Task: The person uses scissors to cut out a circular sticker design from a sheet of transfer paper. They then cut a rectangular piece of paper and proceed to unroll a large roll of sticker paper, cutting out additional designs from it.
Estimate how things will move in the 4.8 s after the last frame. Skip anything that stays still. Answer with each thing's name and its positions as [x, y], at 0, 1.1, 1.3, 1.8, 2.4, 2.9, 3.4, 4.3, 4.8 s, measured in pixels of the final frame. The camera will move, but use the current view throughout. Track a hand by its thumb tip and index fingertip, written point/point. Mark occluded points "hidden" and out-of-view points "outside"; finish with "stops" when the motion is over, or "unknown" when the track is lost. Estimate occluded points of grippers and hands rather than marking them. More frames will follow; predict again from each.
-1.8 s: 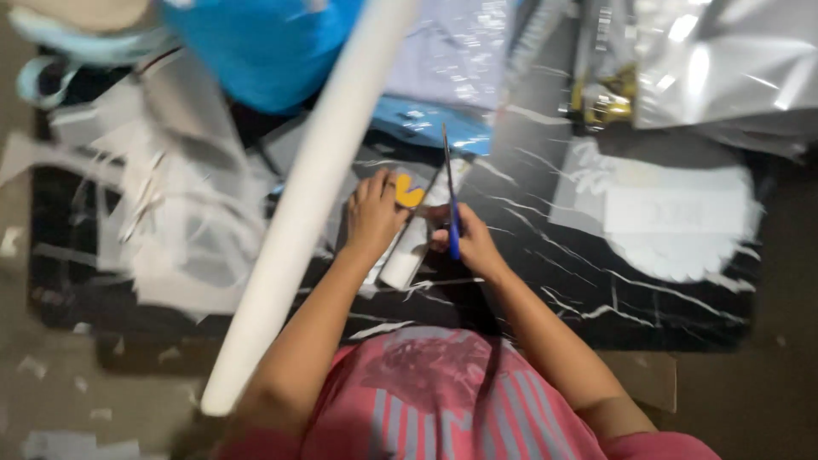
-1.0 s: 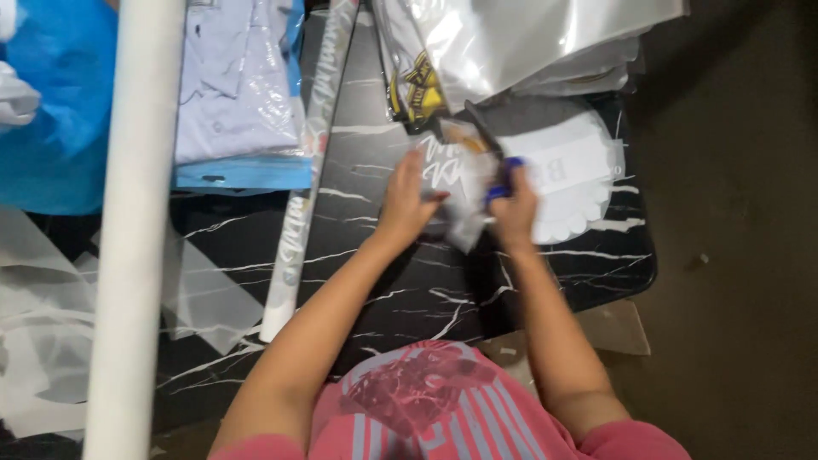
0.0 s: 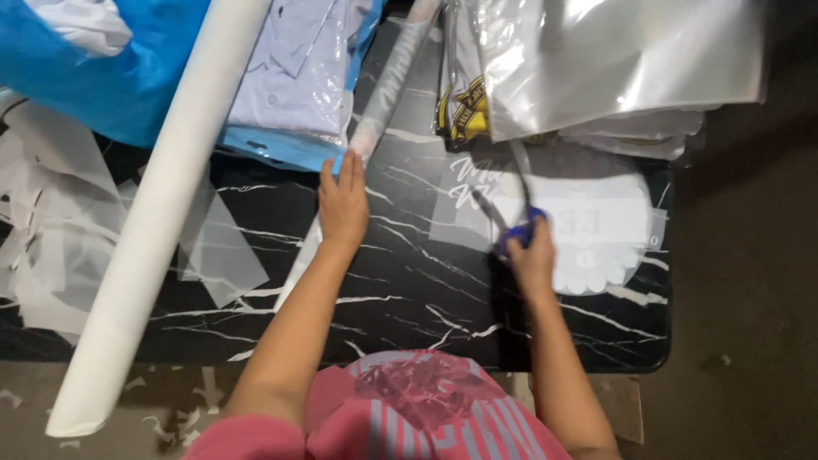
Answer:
blue-handled scissors: [504, 221] [400, 196] [362, 236] stops
roll of printed translucent transfer film: [362, 143] [354, 168] [383, 170] [352, 164] [344, 167] [358, 165] [363, 160] stops
left hand: [354, 187]/[353, 157] [361, 213]/[346, 171] [386, 226]/[373, 172] [380, 213]/[371, 166] [380, 167]/[382, 145] [391, 136]/[383, 134] [393, 134]/[381, 131] [397, 128]/[385, 125] [389, 128]/[383, 124]
right hand: [512, 238]/[533, 216] [444, 219]/[458, 203] [428, 170]/[413, 162] [402, 170]/[395, 141] [399, 169]/[409, 132] [393, 160]/[407, 122] [389, 160]/[422, 123] [394, 154]/[421, 119] [392, 153]/[423, 119]

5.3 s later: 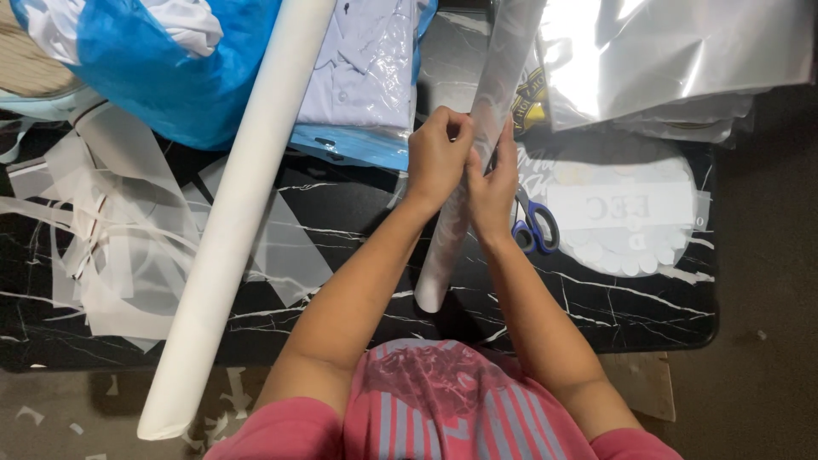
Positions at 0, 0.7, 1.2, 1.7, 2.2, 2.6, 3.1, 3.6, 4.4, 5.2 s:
roll of printed translucent transfer film: [481, 141] [480, 147] [484, 141] [483, 147] [488, 146] [489, 149] [485, 157] [471, 164] [479, 153] [454, 144]
small strip of clear tape: hidden [465, 118] [471, 117] [472, 117] [474, 123] [467, 121] [438, 128] [387, 196] hidden [376, 198]
left hand: [469, 121]/[465, 121] [464, 127]/[458, 123] [473, 121]/[472, 122] [470, 119]/[466, 121] [468, 119]/[466, 123] [450, 117]/[451, 119] [426, 119]/[431, 116] [377, 212]/[383, 201] [435, 191]/[425, 162] [459, 165]/[425, 123]
right hand: [468, 151]/[510, 115] [481, 141]/[488, 110] [486, 138]/[499, 103] [475, 140]/[505, 118] [490, 135]/[507, 115] [498, 132]/[505, 111] [505, 128]/[497, 114] [486, 133]/[477, 123] [488, 134]/[493, 113] [489, 136]/[482, 122]

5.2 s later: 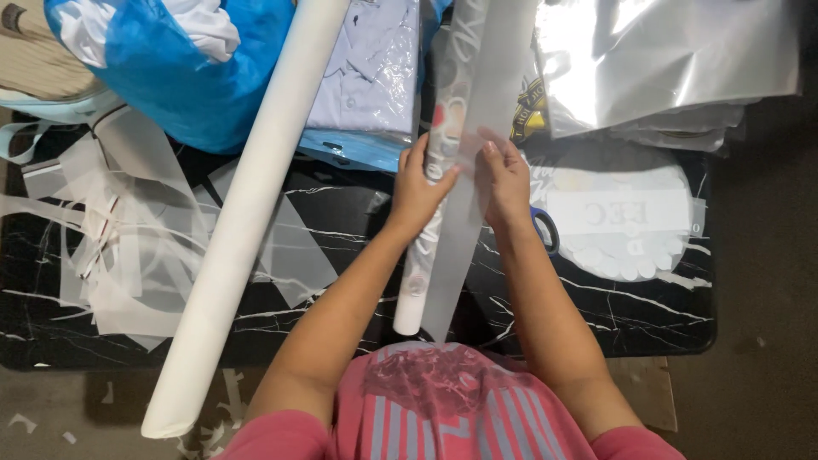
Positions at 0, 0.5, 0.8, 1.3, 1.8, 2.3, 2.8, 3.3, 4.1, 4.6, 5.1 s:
roll of printed translucent transfer film: [454, 151] [459, 154] [463, 154] [462, 156] [461, 155] [457, 154] [453, 152] [452, 149] [437, 141] [424, 146] [434, 145]
left hand: [459, 171]/[426, 129] [449, 171]/[422, 134] [423, 158]/[430, 140] [420, 159]/[418, 133] [411, 156]/[405, 134] [399, 146]/[393, 132] [377, 134]/[372, 123] [370, 125]/[352, 107] [342, 96]/[315, 74] [351, 115]/[311, 76] [353, 172]/[316, 135]
right hand: [489, 143]/[481, 130] [498, 143]/[489, 128] [513, 140]/[506, 126] [517, 136]/[509, 122] [525, 137]/[518, 123] [534, 137]/[528, 125] [548, 135]/[542, 121] [557, 129]/[552, 116] [549, 127]/[544, 119] [507, 183]/[501, 178] [540, 178]/[533, 169]

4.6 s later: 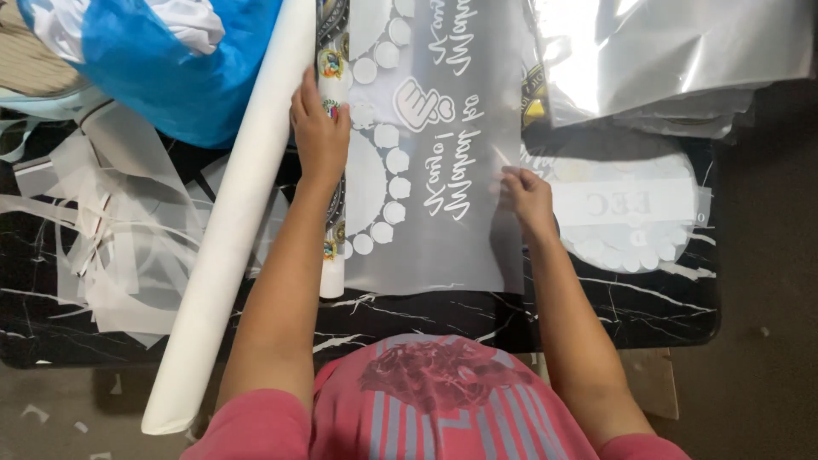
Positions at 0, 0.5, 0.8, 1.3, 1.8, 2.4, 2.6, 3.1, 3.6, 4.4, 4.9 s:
roll of printed translucent transfer film: [422, 138] [431, 137] [434, 138] [484, 143] [460, 147] [488, 144] [489, 143] [497, 146] [506, 152] [486, 148] [481, 146]
left hand: [346, 108]/[303, 68] [349, 167]/[310, 130] [320, 167]/[318, 134] [389, 185]/[407, 152] [358, 173]/[347, 142] [323, 157]/[323, 119] [343, 165]/[328, 123] [313, 141]/[298, 93] [317, 143]/[327, 117] [326, 146]/[298, 101] [316, 145]/[277, 95]
right hand: [508, 175]/[502, 169] [541, 169]/[534, 159] [555, 175]/[549, 166] [574, 184]/[568, 173] [604, 181]/[600, 167] [669, 177]/[667, 162] [674, 179]/[673, 165] [687, 180]/[684, 168] [709, 181]/[706, 171] [651, 173]/[705, 147] [683, 117]/[678, 111]

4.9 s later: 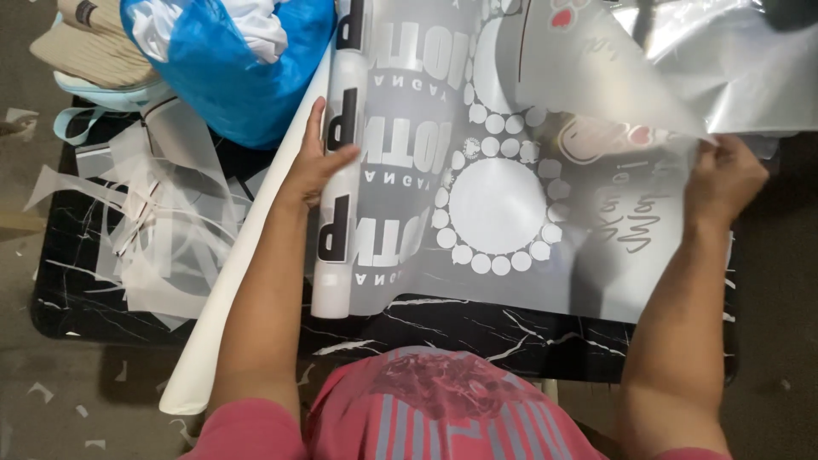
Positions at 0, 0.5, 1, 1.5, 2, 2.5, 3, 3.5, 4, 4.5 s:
roll of printed translucent transfer film: [509, 160] [531, 161] [509, 163] [553, 179] [581, 165] [579, 166] [584, 166] [610, 174] [615, 182] [610, 181]
left hand: [352, 145]/[321, 96] [335, 132]/[314, 71] [304, 87]/[322, 64] [433, 139]/[420, 94] [495, 196]/[473, 159] [455, 169]/[443, 133] [455, 173]/[440, 137] [477, 201]/[479, 177] [467, 205]/[478, 186] [465, 204]/[476, 186]
right hand: [710, 147]/[706, 141] [793, 160]/[783, 156] [564, 176]/[596, 151] [457, 153]/[447, 139] [630, 179]/[637, 155] [668, 188]/[692, 164] [682, 179]/[710, 154] [707, 201]/[741, 173] [712, 212]/[749, 186] [703, 211]/[727, 187]

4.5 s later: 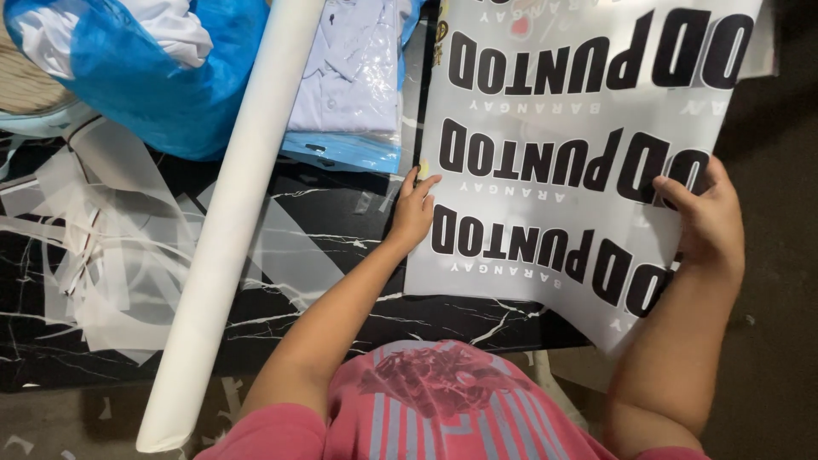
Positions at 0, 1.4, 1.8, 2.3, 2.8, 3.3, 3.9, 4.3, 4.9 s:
roll of printed translucent transfer film: [569, 160] [484, 154] [452, 148] [466, 157] [482, 162] [474, 161] [464, 167] [458, 156] [455, 144]
left hand: [430, 197]/[439, 178] [347, 172]/[313, 122] [252, 155]/[194, 92] [320, 176]/[274, 129] [317, 180]/[310, 168] [321, 183]/[303, 162] [333, 194]/[325, 167] [320, 182]/[302, 153] [285, 154]/[263, 123]
right hand: [659, 181]/[679, 155] [414, 142]/[409, 108] [410, 174]/[416, 142] [347, 186]/[352, 163] [356, 168]/[346, 169] [353, 168]/[379, 143] [360, 158]/[353, 159] [458, 161]/[479, 127] [653, 108]/[652, 108]

